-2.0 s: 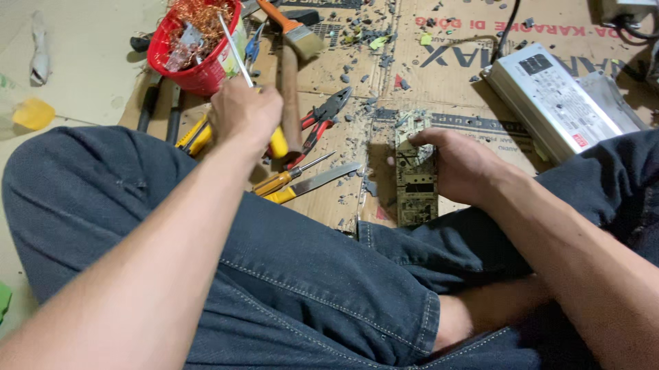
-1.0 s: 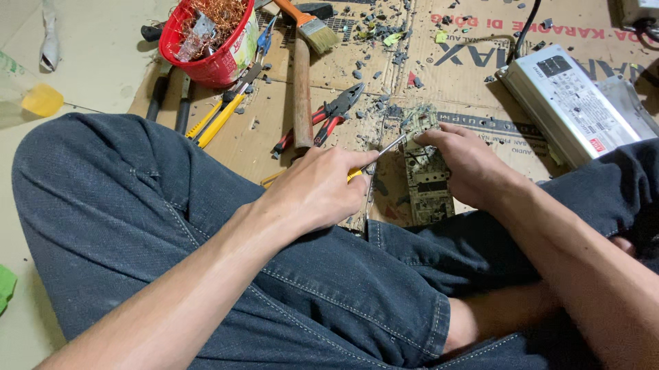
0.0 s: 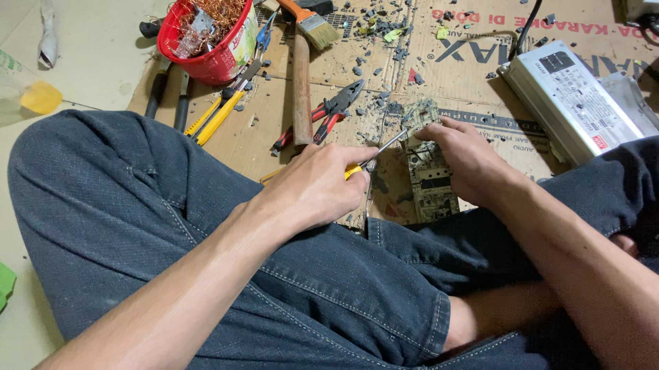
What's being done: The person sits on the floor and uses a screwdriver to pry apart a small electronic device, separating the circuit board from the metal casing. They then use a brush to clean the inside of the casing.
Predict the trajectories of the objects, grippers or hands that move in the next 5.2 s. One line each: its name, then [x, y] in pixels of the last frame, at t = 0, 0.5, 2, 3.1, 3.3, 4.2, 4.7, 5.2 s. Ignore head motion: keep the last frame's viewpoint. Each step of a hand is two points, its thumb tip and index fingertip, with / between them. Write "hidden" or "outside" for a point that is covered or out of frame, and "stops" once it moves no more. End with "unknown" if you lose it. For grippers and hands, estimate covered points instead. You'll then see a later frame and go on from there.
yellow and red screwdriver: [355, 170] [377, 148] [367, 181] [363, 174] [364, 173] [366, 175] [364, 171] [366, 161]
left hand: [359, 174]/[376, 152] [350, 178]/[377, 155] [378, 179]/[387, 165] [371, 164]/[375, 154] [371, 169]/[378, 159] [373, 170]/[379, 160] [371, 165]/[377, 151] [371, 160]/[382, 150]
right hand: [416, 133]/[420, 135] [421, 136]/[412, 137] [429, 131]/[426, 139] [429, 121]/[427, 130] [411, 127]/[411, 132] [402, 136]/[403, 140] [415, 135]/[410, 134] [413, 118]/[418, 113]

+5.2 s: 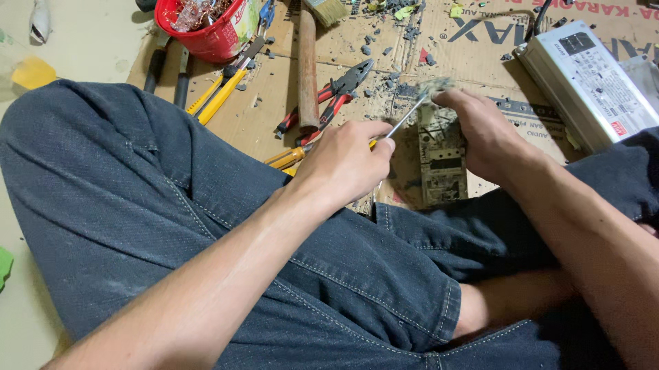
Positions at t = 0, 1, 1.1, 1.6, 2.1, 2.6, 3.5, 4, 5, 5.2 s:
circuit board: [441, 147] [443, 159] [442, 159] [443, 156] [435, 160] [433, 160] [438, 160] [438, 158] [437, 156] [430, 157]
yellow and red screwdriver: [375, 144] [387, 100] stops
yellow-handled knife: [291, 171] [291, 171] [356, 150] [358, 147] [364, 123] [356, 111] [349, 157] [375, 169] stops
yellow utility knife: [228, 89] [228, 89] [228, 89] [228, 89] [228, 89] [228, 89] [228, 89] [228, 89] [369, 96] [377, 124]
left hand: [383, 142]/[392, 133] [333, 153]/[332, 153] [324, 156]/[321, 159] [380, 146]/[371, 146] [375, 126]/[378, 123] [387, 116]/[387, 118] [334, 142]/[323, 140] [329, 154]/[321, 155] [370, 125]/[373, 102] [379, 130]/[392, 104]
right hand: [425, 99]/[429, 95] [433, 101]/[433, 111] [432, 103]/[432, 113] [429, 96]/[418, 108] [428, 110]/[418, 111] [426, 127]/[418, 114] [439, 147]/[420, 111] [453, 143]/[426, 106] [407, 111]/[429, 100] [400, 113]/[420, 103]

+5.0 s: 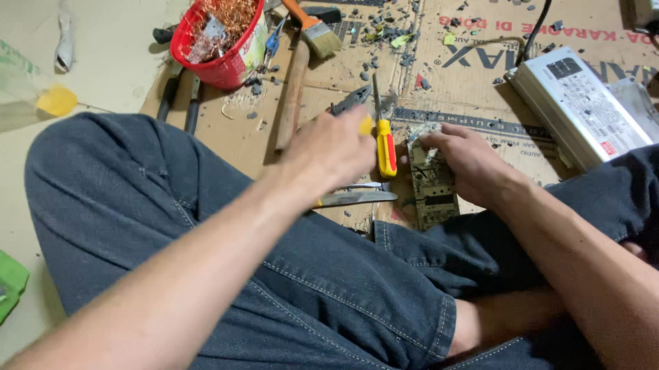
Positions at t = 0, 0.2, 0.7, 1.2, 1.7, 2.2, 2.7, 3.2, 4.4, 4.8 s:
yellow utility knife: [362, 125] [370, 151] [370, 153] [374, 152] [356, 170] [369, 159] [374, 156] hidden [377, 155] [377, 152]
left hand: [365, 151]/[368, 128] [373, 156]/[387, 130] [371, 161]/[389, 144] [379, 160]/[397, 144] [373, 158]/[378, 139] [365, 164]/[389, 135] [375, 167]/[390, 143] [384, 171]/[392, 155] [374, 178]/[391, 148] [379, 171]/[393, 153]
right hand: [401, 136]/[423, 124] [394, 137]/[415, 127] [400, 142]/[404, 138] [396, 138]/[417, 129] [382, 151]/[405, 133] [389, 149]/[412, 131] [383, 149]/[416, 129] [396, 153]/[403, 150] [387, 152]/[415, 131] [390, 149]/[421, 129]

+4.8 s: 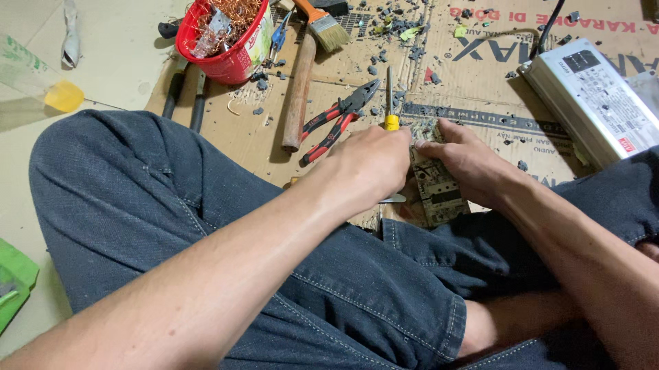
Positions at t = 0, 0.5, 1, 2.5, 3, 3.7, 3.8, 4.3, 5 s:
circuit board: [438, 175] [437, 174] [437, 173] [438, 175] [437, 175] [436, 175] [435, 174] [438, 174] [447, 158]
yellow utility knife: [388, 146] [387, 143] [387, 140] hidden hidden hidden [390, 147] [387, 127] [360, 131]
left hand: [390, 166]/[404, 148] [382, 161]/[404, 135] [380, 160]/[403, 126] [391, 159]/[406, 138] [385, 153]/[402, 137] [384, 158]/[401, 137] [388, 168]/[403, 142] [370, 154]/[398, 126] [378, 126]/[382, 95]
right hand: [401, 143]/[433, 123] [403, 140]/[432, 124] [408, 147]/[421, 130] [411, 143]/[417, 125] [406, 144]/[430, 120] [411, 145]/[412, 138] [408, 147]/[411, 142] [401, 140]/[428, 122] [427, 115]/[426, 115]

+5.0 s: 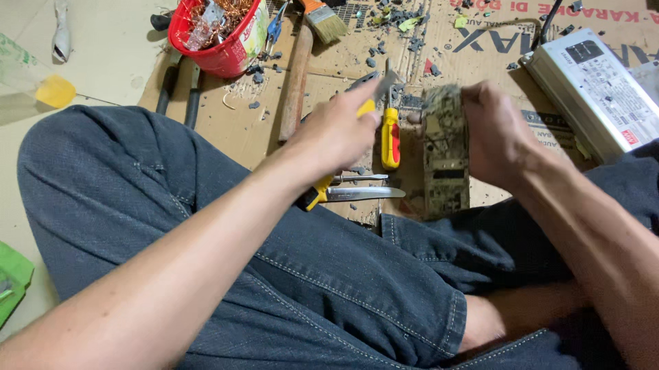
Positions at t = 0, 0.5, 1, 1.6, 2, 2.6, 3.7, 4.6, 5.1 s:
circuit board: [445, 152] [458, 155] [453, 168] [449, 172] [448, 170] [430, 151] [459, 160] stops
yellow utility knife: [355, 125] [379, 120] [386, 138] [382, 152] [379, 152] [376, 135] [376, 154] [387, 154] [399, 145]
left hand: [373, 120]/[377, 88] [387, 130]/[392, 88] [387, 149]/[401, 115] [373, 160]/[399, 139] [372, 164]/[395, 143] [374, 144]/[393, 111] [392, 139]/[403, 116] [405, 141]/[415, 118] [413, 150]/[417, 128]
right hand: [423, 108]/[422, 108] [418, 131]/[451, 97] [434, 136]/[432, 127] [423, 148]/[424, 136] [424, 148]/[426, 137] [411, 168]/[427, 134] [421, 138]/[433, 132] [425, 137]/[436, 121] [408, 138]/[425, 118]

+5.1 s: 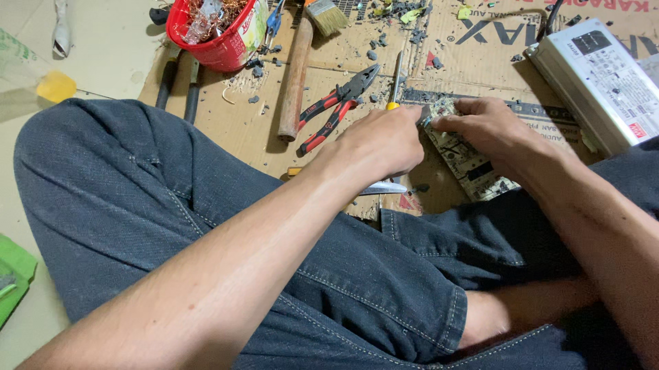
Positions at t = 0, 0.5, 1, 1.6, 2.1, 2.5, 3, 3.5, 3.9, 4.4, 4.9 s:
yellow utility knife: [402, 139] hidden hidden [416, 139] [417, 135] [415, 136] [416, 138] [420, 89] [406, 131] stops
left hand: [415, 144]/[420, 121] [421, 143]/[423, 115] [414, 156]/[421, 123] [417, 148]/[425, 117] [416, 148]/[421, 115] [416, 144]/[419, 116] [422, 148]/[423, 118] [407, 125]/[429, 86] [411, 144]/[420, 120] [420, 144]/[421, 121] [415, 140]/[422, 132]
right hand: [411, 132]/[429, 112] [427, 132]/[435, 116] [432, 131]/[439, 124] [428, 126]/[440, 112] [422, 131]/[437, 114] [429, 130]/[434, 122] [424, 129]/[429, 115] [419, 127]/[443, 111] [426, 126]/[444, 110] [422, 131]/[441, 110] [414, 129]/[437, 107]

